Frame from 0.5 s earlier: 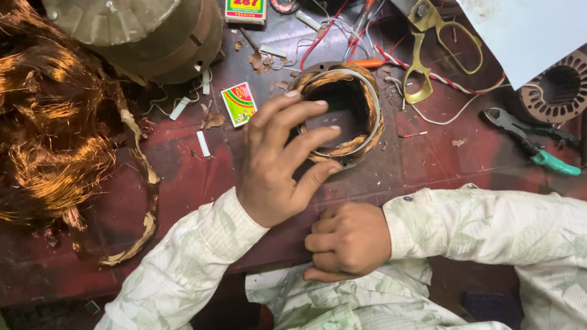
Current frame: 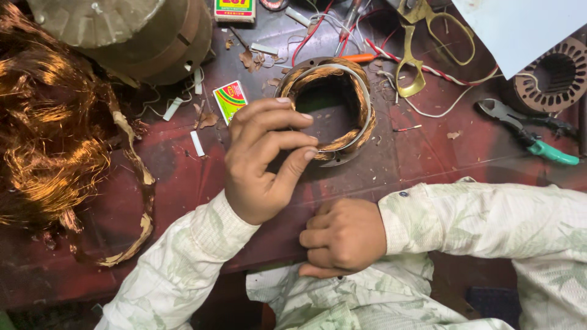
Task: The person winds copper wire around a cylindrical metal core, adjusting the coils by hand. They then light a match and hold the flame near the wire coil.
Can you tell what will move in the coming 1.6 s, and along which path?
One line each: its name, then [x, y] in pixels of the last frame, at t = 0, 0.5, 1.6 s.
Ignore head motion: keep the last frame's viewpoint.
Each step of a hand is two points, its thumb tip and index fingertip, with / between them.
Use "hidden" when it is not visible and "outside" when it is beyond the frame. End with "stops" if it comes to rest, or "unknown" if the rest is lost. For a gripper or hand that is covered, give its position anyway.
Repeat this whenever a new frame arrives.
left hand: [314, 148]/[308, 143] [304, 160]/[299, 152] [248, 122]/[240, 84]

